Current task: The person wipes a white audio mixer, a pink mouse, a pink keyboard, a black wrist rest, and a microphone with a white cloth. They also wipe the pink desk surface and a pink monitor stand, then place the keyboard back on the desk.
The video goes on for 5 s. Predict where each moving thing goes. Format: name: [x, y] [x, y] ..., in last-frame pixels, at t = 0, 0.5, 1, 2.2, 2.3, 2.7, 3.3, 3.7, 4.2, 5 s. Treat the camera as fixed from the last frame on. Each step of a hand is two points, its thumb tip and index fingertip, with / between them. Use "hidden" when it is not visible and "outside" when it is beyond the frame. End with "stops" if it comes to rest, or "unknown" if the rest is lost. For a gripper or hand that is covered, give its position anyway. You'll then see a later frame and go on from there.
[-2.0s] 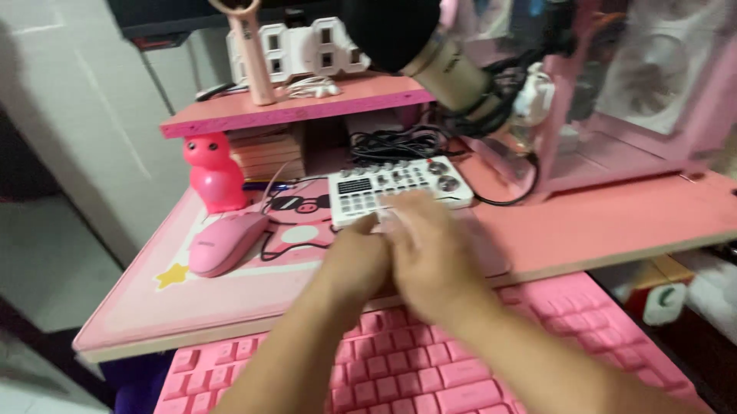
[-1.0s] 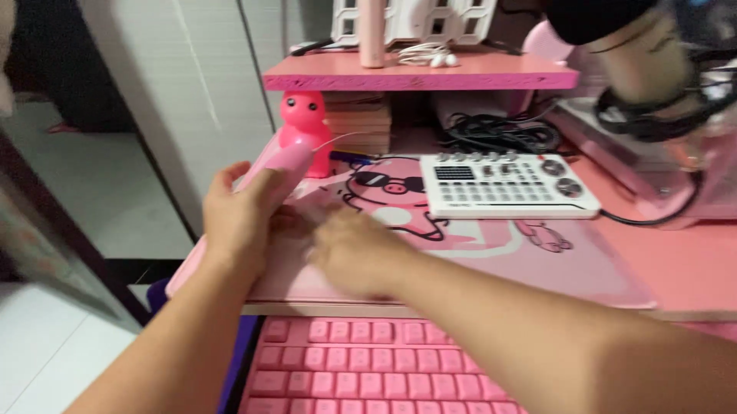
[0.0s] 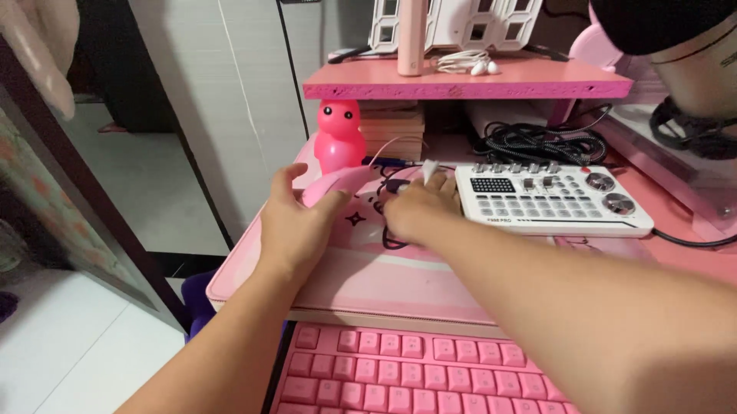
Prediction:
white cloth: [430, 170] [480, 255] [523, 267] [323, 247] [325, 248] [667, 254] [685, 267] outside [703, 257] [677, 231]
pink computer mouse: [337, 184] [392, 178] [394, 182] [390, 191] stops
left hand: [347, 194]/[306, 168] [406, 185]/[366, 166] [410, 191]/[369, 172] [300, 236]/[274, 216] [301, 236]/[275, 217] [313, 233]/[281, 228] [402, 270]/[381, 215] [732, 348]/[674, 273] [715, 373]/[671, 266] [714, 371]/[663, 266]
right hand: [381, 194]/[423, 177] [489, 302]/[465, 258] [523, 312]/[509, 271] [319, 296]/[321, 256] [331, 296]/[324, 262] [653, 290]/[618, 245] [714, 281]/[677, 252] outside/[730, 262] [727, 283]/[689, 271] [689, 253]/[670, 247]

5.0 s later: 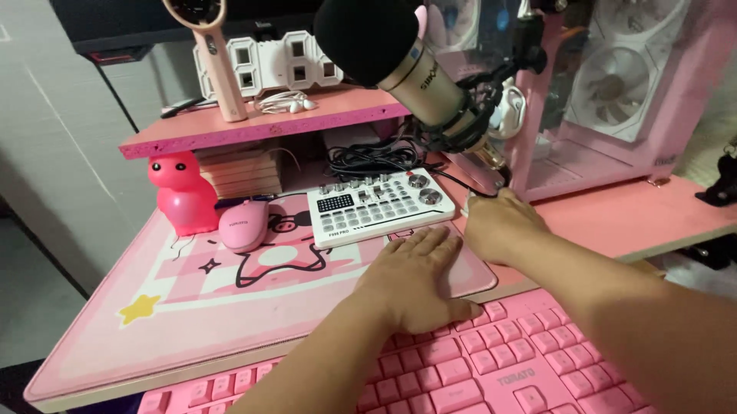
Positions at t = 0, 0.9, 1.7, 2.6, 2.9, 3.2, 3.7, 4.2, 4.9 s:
white cloth: [468, 207] [490, 234] [514, 229] [550, 246] [502, 294] [345, 308] [402, 246] [122, 316] [237, 290]
pink desk mat with black underside: [284, 274] [284, 274] [284, 274] [290, 278] [292, 257] [311, 255] [305, 223] [332, 213] [320, 213]
left hand: [480, 309]/[456, 238] [488, 306]/[462, 230] [488, 303]/[463, 229] [460, 287]/[446, 248] [322, 303]/[323, 286] [165, 290]/[158, 292] [106, 257]/[101, 277] [111, 258]/[108, 262] [108, 257]/[104, 262]
right hand: [473, 222]/[471, 219] [506, 252]/[490, 222] [529, 242]/[509, 217] [566, 253]/[529, 228] [503, 297]/[474, 277] [368, 314]/[335, 298] [408, 261]/[394, 243] [135, 345]/[138, 319] [249, 328]/[225, 308]

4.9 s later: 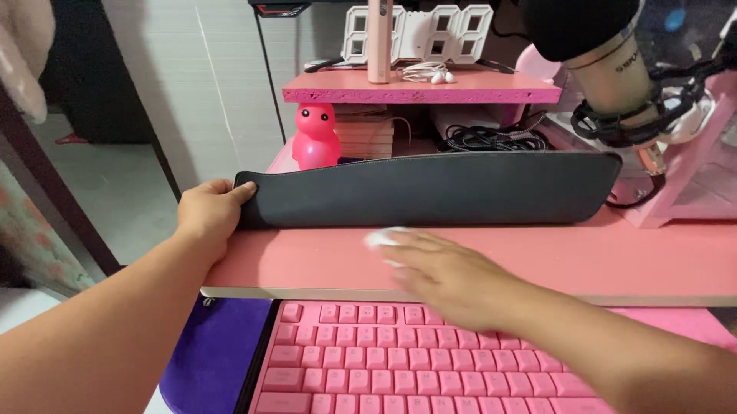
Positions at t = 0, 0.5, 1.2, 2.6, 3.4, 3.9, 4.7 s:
white cloth: [385, 239] [283, 248] [288, 251] [523, 243] [471, 251] [696, 236] outside
pink desk mat with black underside: [420, 191] [428, 187] [432, 196] [413, 205] [408, 209] [388, 212] [357, 213]
left hand: [252, 191]/[247, 195] [252, 187]/[243, 189] [253, 187]/[246, 191] [250, 187]/[246, 206] [247, 189]/[239, 211] [243, 191]/[235, 215] [223, 190]/[217, 206]
right hand: [395, 274]/[368, 253] [296, 274]/[274, 259] [299, 278]/[288, 251] [535, 266]/[508, 238] [500, 272]/[469, 243] [716, 261]/[688, 235] outside

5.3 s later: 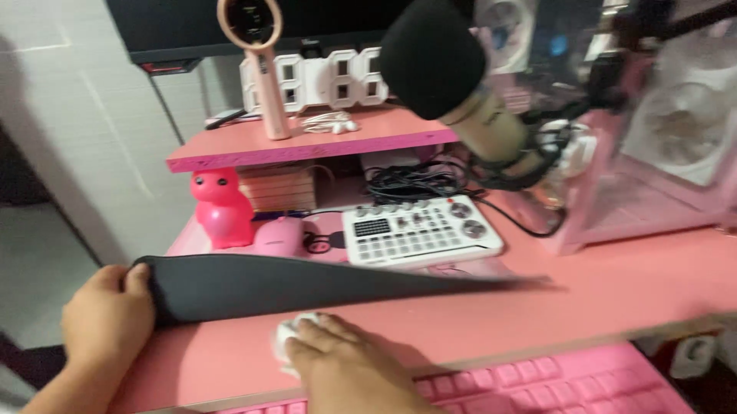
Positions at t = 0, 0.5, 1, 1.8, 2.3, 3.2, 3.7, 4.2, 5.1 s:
white cloth: [293, 338] [389, 232] [566, 40] [536, 103] [523, 104] [528, 102] [540, 97] [540, 97] [576, 207]
pink desk mat with black underside: [317, 284] [326, 293] [625, 308] stops
left hand: [142, 265]/[141, 286] [179, 293]/[175, 324] [471, 161]/[464, 134] [501, 147]/[502, 129] [507, 141]/[480, 118] [516, 139]/[485, 118] [519, 139]/[490, 119] [533, 137]/[505, 117] [569, 119]/[542, 124]

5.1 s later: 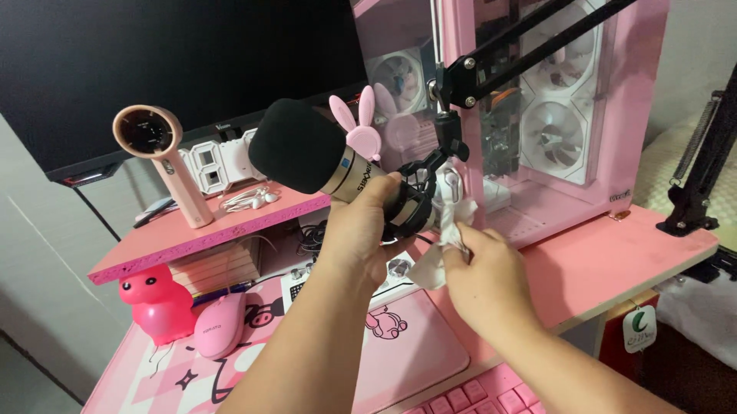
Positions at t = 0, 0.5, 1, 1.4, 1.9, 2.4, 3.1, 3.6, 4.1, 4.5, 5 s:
white cloth: [446, 239] [468, 256] [457, 253] [450, 262] [526, 201] [487, 137] outside [456, 108] [410, 230] [371, 335] [235, 401]
left hand: [397, 178]/[387, 181] [396, 179]/[386, 180] [393, 181]/[386, 182] [399, 177]/[372, 186] [392, 185]/[389, 182] [335, 256]/[315, 240] [216, 353]/[204, 335] [230, 353]/[225, 336] [243, 334]/[241, 318] [146, 401]/[132, 384] outside
right hand: [448, 248]/[443, 225] [473, 268]/[476, 227] [467, 268]/[461, 228] [450, 256]/[444, 231] [541, 191]/[526, 196] [502, 168]/[493, 118] outside unknown

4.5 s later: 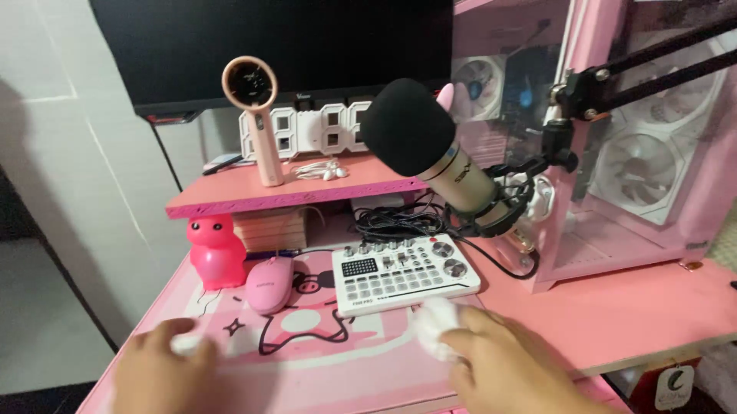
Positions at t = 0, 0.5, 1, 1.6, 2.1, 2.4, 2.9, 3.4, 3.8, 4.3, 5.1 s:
white cloth: [436, 325] [296, 360] [239, 307] [200, 271] [215, 227] [197, 258] [244, 352] [365, 341] [496, 328] [509, 297] [480, 282]
left hand: [209, 341]/[195, 322] [172, 363]/[160, 359] [154, 346]/[152, 319] [200, 293]/[195, 292] [214, 251]/[218, 251] [198, 268]/[203, 269] [235, 376]/[244, 332] [426, 398]/[414, 330] [493, 374]/[506, 302] [467, 333]/[489, 307] [443, 323]/[437, 317]
right hand: [454, 362]/[435, 342] outside/[240, 392] [154, 367]/[154, 354] [223, 384]/[213, 366] [224, 358]/[219, 367] [218, 382]/[218, 371] [289, 374]/[280, 369] [384, 351]/[378, 305] [493, 342]/[495, 286] [486, 328]/[479, 296] [492, 298]/[469, 283]

